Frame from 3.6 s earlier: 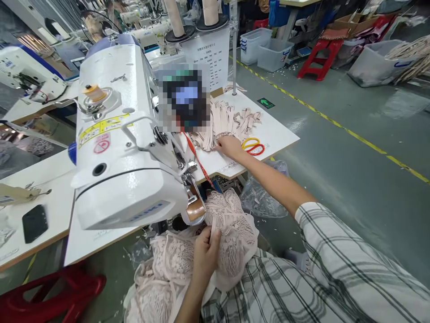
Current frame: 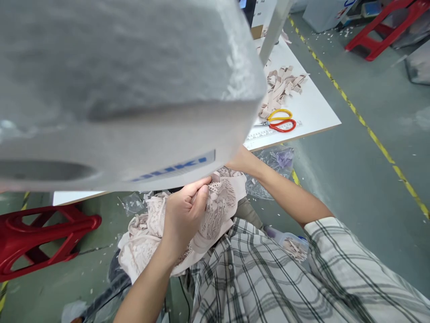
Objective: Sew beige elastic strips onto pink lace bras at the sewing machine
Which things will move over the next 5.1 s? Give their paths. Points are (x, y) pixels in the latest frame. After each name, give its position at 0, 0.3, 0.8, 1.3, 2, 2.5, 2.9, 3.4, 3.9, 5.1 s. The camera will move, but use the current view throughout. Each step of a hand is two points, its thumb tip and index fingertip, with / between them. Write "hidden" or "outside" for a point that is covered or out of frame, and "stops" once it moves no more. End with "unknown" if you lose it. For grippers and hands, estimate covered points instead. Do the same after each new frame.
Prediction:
left hand: (204, 187)/(210, 178) (204, 187)/(210, 179) (204, 187)/(210, 179) (206, 190)/(210, 181) (196, 190)/(200, 184) (190, 190)/(188, 186) (193, 190)/(197, 182) (195, 184)/(200, 180) (195, 184)/(199, 180) (189, 186)/(192, 182)
right hand: (207, 154)/(213, 155) (205, 153)/(213, 155) (205, 153)/(212, 155) (207, 153)/(210, 154) (204, 155)/(203, 153) (203, 154)/(201, 152) (204, 153)/(206, 154) (207, 149)/(206, 150) stops

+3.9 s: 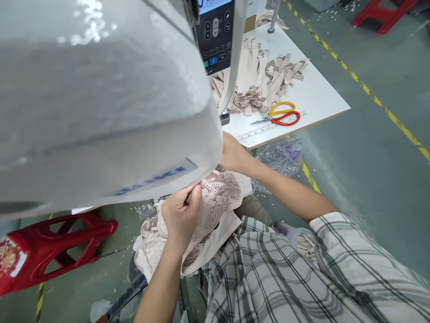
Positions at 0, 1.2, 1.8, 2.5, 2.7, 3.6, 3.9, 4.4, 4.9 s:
pink lace bra: (217, 208) (216, 207) (217, 208) (288, 245) (271, 233) (269, 256) (277, 252) (270, 241) (225, 224)
beige elastic strip: hidden (212, 173) (212, 174) (251, 190) (253, 191) (262, 194) (257, 193) (254, 195) (274, 176)
left hand: (196, 186)/(200, 183) (190, 189)/(193, 185) (188, 186)/(184, 184) (274, 226)/(280, 219) (274, 221)/(264, 225) (275, 235)/(282, 231) (276, 234)/(280, 224) (272, 226)/(277, 217) (214, 223)/(211, 229)
right hand: (204, 151)/(203, 151) (204, 154)/(206, 152) (200, 153)/(199, 152) (244, 176)/(247, 177) (254, 182)/(253, 183) (265, 202)/(265, 202) (254, 192)/(255, 190) (252, 190)/(255, 190) (288, 149)/(300, 155)

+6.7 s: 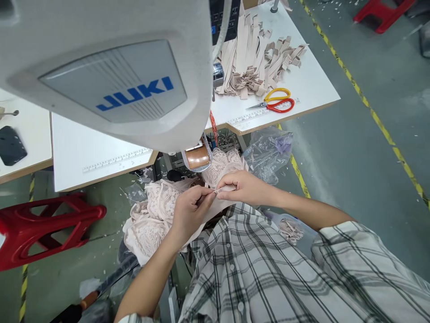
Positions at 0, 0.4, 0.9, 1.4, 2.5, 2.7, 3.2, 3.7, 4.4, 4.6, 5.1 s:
pink lace bra: (214, 203) (212, 206) (209, 208) (210, 205) (211, 200) (211, 200) (208, 192) (199, 187) (205, 179) (205, 175) (208, 172)
beige elastic strip: (224, 188) (223, 187) (209, 191) (209, 188) (224, 179) (224, 181) (203, 158) (199, 154) hidden hidden hidden
left hand: (213, 193)/(216, 197) (205, 195)/(212, 192) (203, 197)/(209, 199) (204, 186)/(206, 186) (208, 187)/(212, 187) (209, 184)/(213, 184) (194, 171)/(195, 168) (182, 172)/(194, 162) (188, 170)/(194, 155) (190, 165)/(193, 154) (192, 163)/(192, 159)
right hand: (216, 196)/(217, 196) (220, 192)/(219, 192) (214, 205)/(215, 210) (210, 194)/(208, 200) (217, 185)/(216, 191) (218, 184)/(214, 188) (204, 161)/(204, 168) (198, 156)/(196, 155) (208, 151)/(196, 143) (206, 145)/(192, 141) (205, 141)/(193, 139)

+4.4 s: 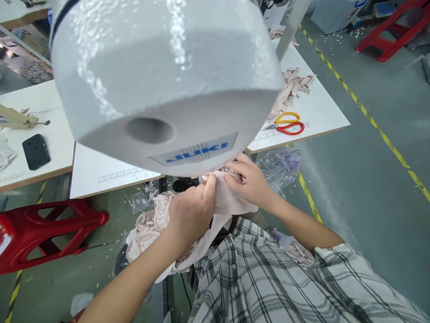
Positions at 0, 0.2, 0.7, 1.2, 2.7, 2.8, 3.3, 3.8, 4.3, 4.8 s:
pink lace bra: (222, 203) (222, 198) (225, 196) (222, 196) (196, 232) (197, 232) (205, 228) (244, 220) (218, 226) (211, 230)
beige elastic strip: hidden hidden hidden hidden (198, 203) (198, 207) (202, 206) (204, 208) (206, 210) (204, 214)
red and yellow scissors: (286, 124) (286, 124) (286, 124) (286, 124) (286, 124) (286, 124) (286, 124) (285, 122) (255, 211) (240, 211)
left hand: (206, 192)/(212, 178) (209, 188)/(211, 176) (210, 186)/(210, 181) (205, 187)/(208, 181) (182, 209)/(186, 214) (184, 207)/(191, 210) (198, 205)/(203, 212) (221, 205)/(218, 210) (208, 202)/(210, 208) (200, 202)/(202, 212)
right hand: (226, 175)/(214, 166) (224, 169)/(211, 164) (224, 165)/(212, 162) (221, 166)/(210, 161) (190, 213)/(190, 213) (194, 219)/(193, 218) (203, 207)/(199, 205) (303, 125)/(289, 115) (259, 220)/(252, 206) (240, 220)/(232, 210)

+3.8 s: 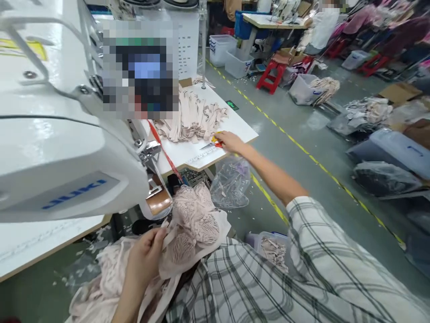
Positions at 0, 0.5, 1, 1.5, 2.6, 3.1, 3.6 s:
pink lace bra: (190, 235) (160, 252) (155, 260) (153, 261) (187, 236) (181, 234) (170, 213)
beige elastic strip: (146, 239) (146, 240) (146, 246) (145, 246) (153, 226) (171, 200) hidden
red and yellow scissors: (216, 142) (210, 223) (197, 228) (185, 233) (209, 147) stops
left hand: (163, 229)/(165, 236) (145, 231)/(153, 236) (140, 235)/(144, 244) (142, 232)/(147, 240) (138, 231)/(144, 233) (159, 217)/(165, 234) (149, 214)/(151, 203)
right hand: (222, 143)/(213, 137) (204, 230)/(196, 220) (188, 237)/(179, 230) (176, 246)/(167, 233) (190, 185)/(186, 181) (165, 205)/(168, 206) (149, 184)/(151, 183)

